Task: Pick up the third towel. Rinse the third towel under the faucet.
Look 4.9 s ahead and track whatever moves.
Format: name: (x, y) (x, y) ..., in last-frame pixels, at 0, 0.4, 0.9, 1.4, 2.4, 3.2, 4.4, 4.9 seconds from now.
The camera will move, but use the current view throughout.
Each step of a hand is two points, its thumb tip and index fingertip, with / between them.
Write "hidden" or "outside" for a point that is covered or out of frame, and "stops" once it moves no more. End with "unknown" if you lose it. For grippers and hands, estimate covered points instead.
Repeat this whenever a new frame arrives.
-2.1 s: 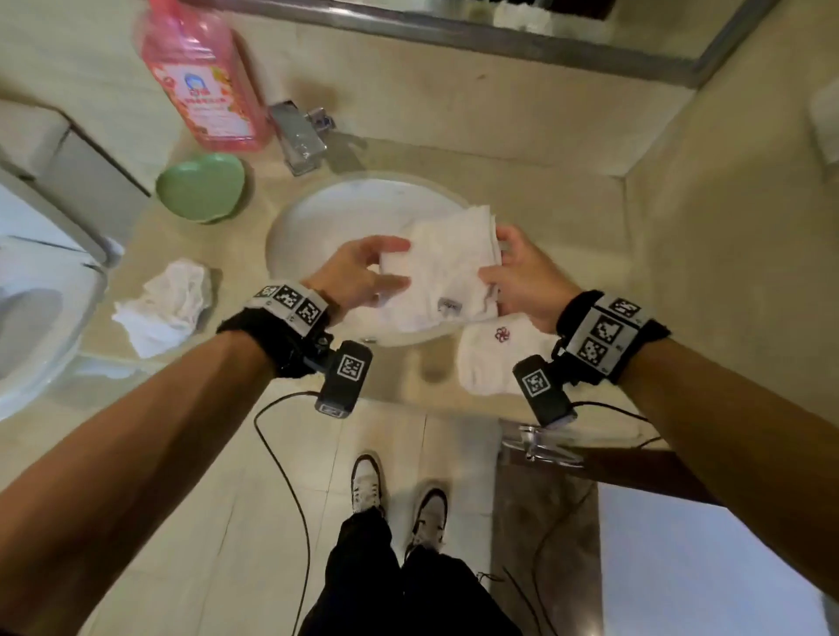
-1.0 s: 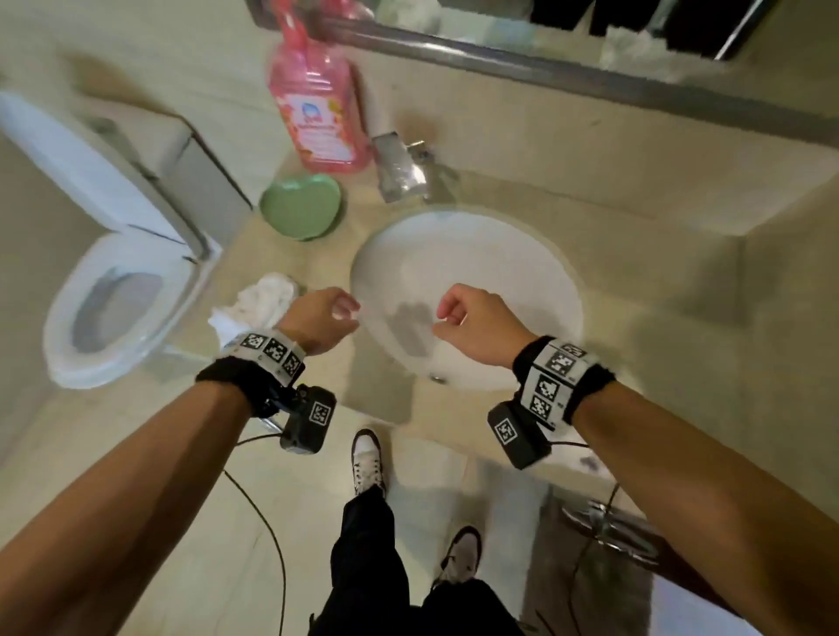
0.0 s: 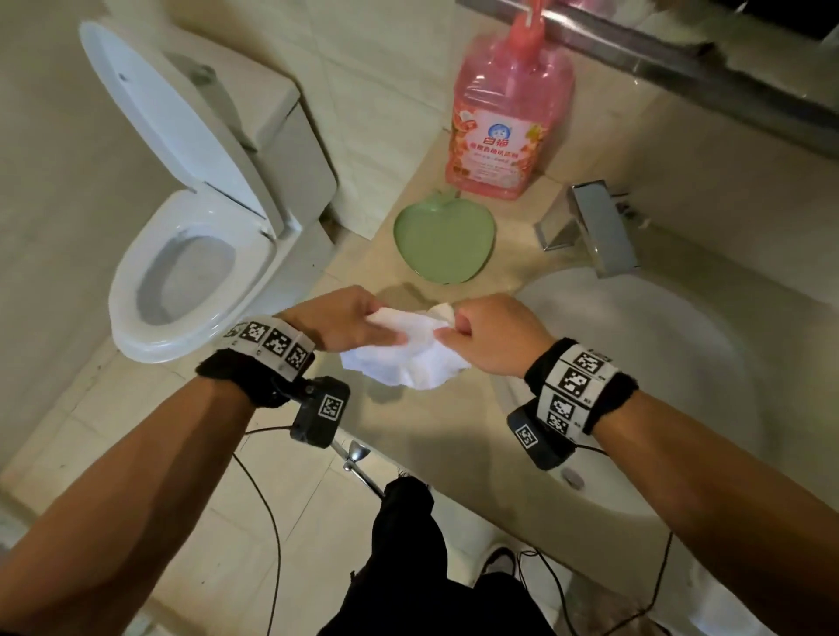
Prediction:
white towel with red flower emblem: (406, 349) (407, 320) (444, 303) (438, 303) (654, 340) (729, 382) (662, 381) (658, 363)
left hand: (410, 336)/(401, 336) (426, 228)/(424, 262) (438, 286)/(428, 285) (432, 272)/(428, 278) (692, 320)/(651, 295) outside (823, 290)/(820, 322) (693, 349)/(674, 361)
right hand: (440, 328)/(476, 343) (420, 285)/(434, 306) (451, 248)/(460, 228) (439, 250)/(443, 238) (754, 302)/(728, 302) outside (819, 265)/(712, 285) (809, 334)/(792, 341)

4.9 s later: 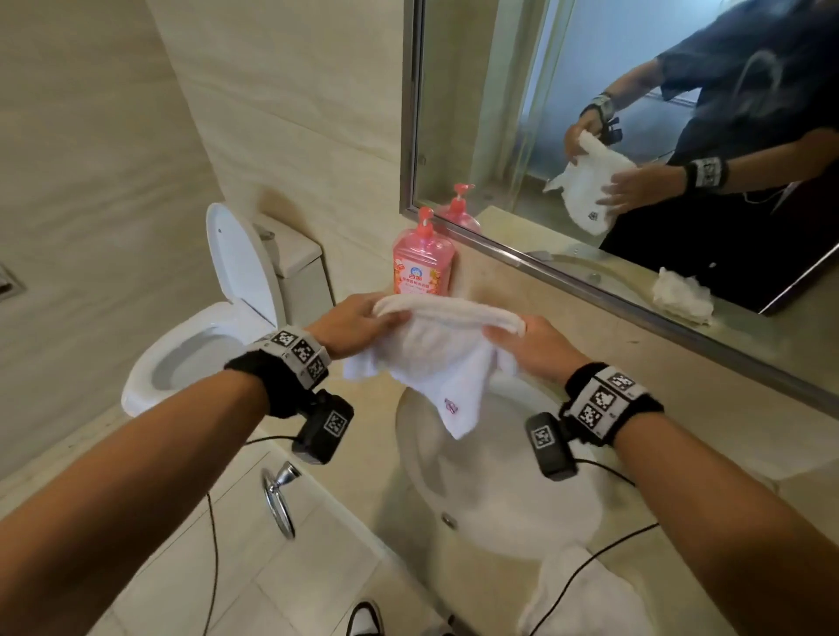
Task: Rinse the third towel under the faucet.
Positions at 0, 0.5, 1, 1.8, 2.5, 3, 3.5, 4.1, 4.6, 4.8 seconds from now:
white towel with red flower emblem: (439, 351) (434, 362) (433, 362) (437, 349) (450, 328) (445, 342) (425, 380) (437, 370) (435, 382) (453, 348)
left hand: (412, 308)/(411, 317) (436, 279)/(451, 298) (395, 345)/(402, 330) (448, 355)/(446, 333) (449, 303)/(448, 324) (428, 380)/(408, 337) (408, 344)/(393, 347) (444, 285)/(458, 297) (392, 352)/(393, 352) (415, 294)/(420, 311)
right hand: (482, 326)/(487, 336) (438, 280)/(435, 299) (462, 353)/(468, 339) (438, 297)/(446, 314) (441, 292)/(445, 298) (443, 328)/(472, 333) (467, 348)/(469, 342) (443, 276)/(434, 300) (473, 373)/(491, 362) (477, 314)/(481, 325)

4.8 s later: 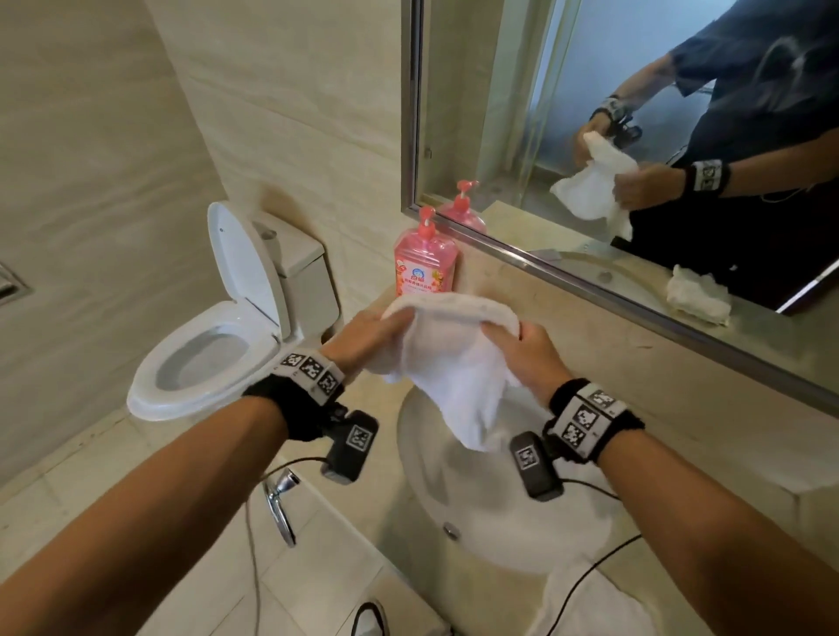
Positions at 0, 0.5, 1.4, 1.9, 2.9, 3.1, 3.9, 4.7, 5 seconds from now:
white towel with red flower emblem: (454, 359) (442, 358) (432, 354) (430, 352) (436, 385) (468, 410) (488, 373) (463, 392) (484, 393)
left hand: (412, 303)/(418, 320) (455, 298)/(467, 308) (437, 295)/(450, 311) (384, 365)/(389, 353) (431, 380)/(417, 389) (449, 387)/(434, 381) (473, 360)/(471, 368) (450, 369)/(448, 376) (485, 364)/(486, 372)
right hand: (479, 323)/(483, 335) (452, 282)/(447, 305) (439, 290)/(441, 303) (445, 392)/(458, 364) (452, 400)/(454, 392) (482, 377)/(498, 400) (502, 340)/(494, 326) (471, 368)/(468, 373) (487, 373)/(491, 372)

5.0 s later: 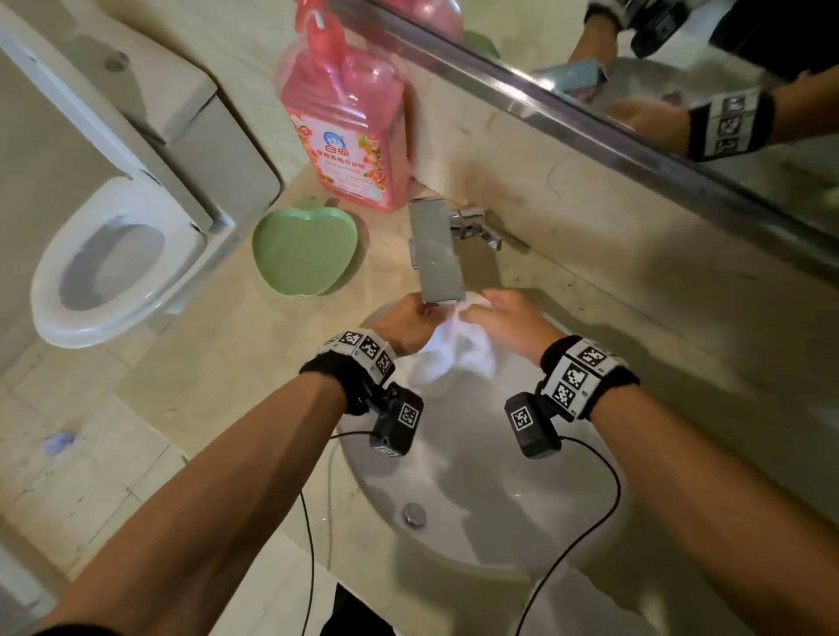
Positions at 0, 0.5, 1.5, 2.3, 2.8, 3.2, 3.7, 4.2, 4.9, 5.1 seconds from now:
white towel with red flower emblem: (456, 344) (433, 336) (433, 346) (448, 341) (441, 336) (461, 329) (431, 339) (454, 331) (434, 347) (444, 339)
left hand: (458, 301)/(462, 308) (408, 302)/(409, 302) (420, 316)/(418, 323) (435, 303)/(432, 323) (424, 306)/(420, 309) (433, 314)/(447, 306) (412, 305)/(414, 307) (436, 293)/(443, 291) (425, 310)/(426, 303) (431, 318)/(438, 300)
right hand: (462, 313)/(469, 306) (450, 295)/(435, 293) (435, 303)/(424, 298) (447, 330)/(452, 310) (443, 303)/(445, 304) (469, 288)/(464, 299) (425, 315)/(422, 308) (458, 304)/(449, 297) (424, 320)/(421, 314) (448, 303)/(435, 293)

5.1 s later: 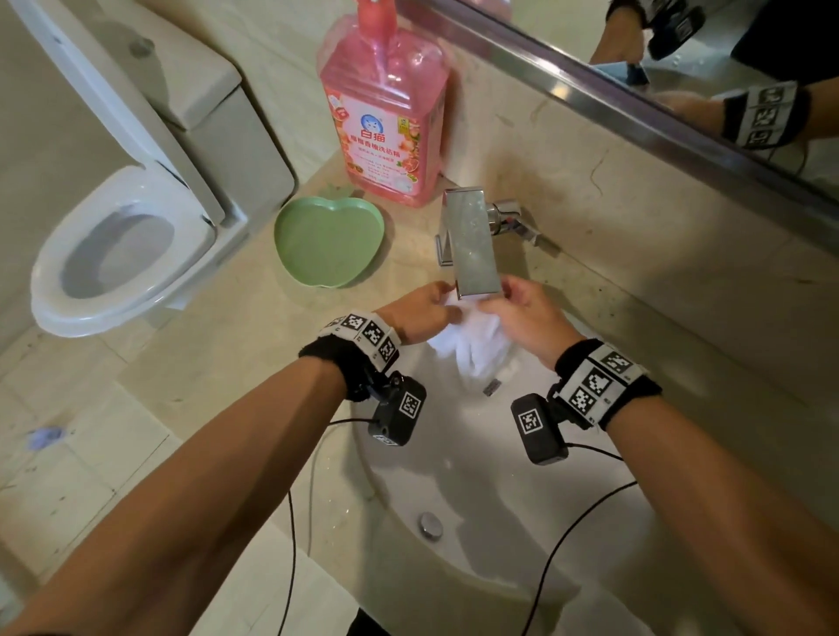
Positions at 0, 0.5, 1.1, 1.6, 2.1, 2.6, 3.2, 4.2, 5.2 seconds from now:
white towel with red flower emblem: (472, 338) (473, 338) (475, 339) (475, 330) (472, 338) (490, 344) (499, 329) (452, 327) (465, 334)
left hand: (459, 315)/(465, 298) (445, 304)/(456, 291) (462, 299)/(487, 282) (452, 287)/(471, 278) (447, 319)/(449, 294) (483, 310)/(498, 298) (496, 300)/(496, 295) (411, 270)/(404, 291) (454, 320)/(454, 332)
right hand: (479, 300)/(466, 288) (477, 303)/(474, 312) (468, 313)/(469, 316) (487, 338)/(489, 315) (480, 298)/(462, 298) (471, 314)/(477, 316) (490, 323)/(490, 302) (498, 309)/(506, 301) (444, 349)/(448, 304)

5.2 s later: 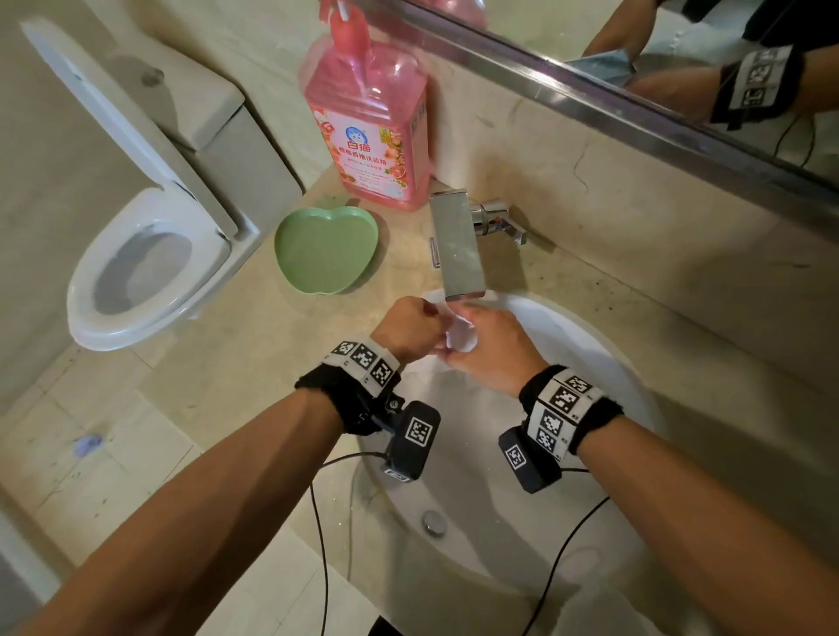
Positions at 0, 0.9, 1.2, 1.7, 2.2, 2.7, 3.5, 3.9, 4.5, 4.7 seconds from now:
white towel with red flower emblem: (459, 333) (466, 352) (454, 366) (439, 342) (497, 330) (427, 320) (495, 330) (480, 334) (442, 329) (478, 323)
left hand: (447, 320)/(448, 331) (438, 345)/(459, 302) (429, 343)/(431, 338) (420, 324)/(402, 312) (468, 298)/(476, 297) (410, 269)/(411, 289) (469, 299)/(473, 291) (444, 335)/(443, 301) (403, 302)/(401, 301) (434, 295)/(433, 299)
right hand: (437, 349)/(441, 304) (503, 318)/(476, 324) (493, 323)/(461, 333) (518, 316)/(498, 320) (545, 296)/(533, 292) (467, 307)/(453, 304) (513, 321)/(524, 305) (499, 370)/(504, 314) (473, 290)/(470, 280) (503, 273)/(501, 269)

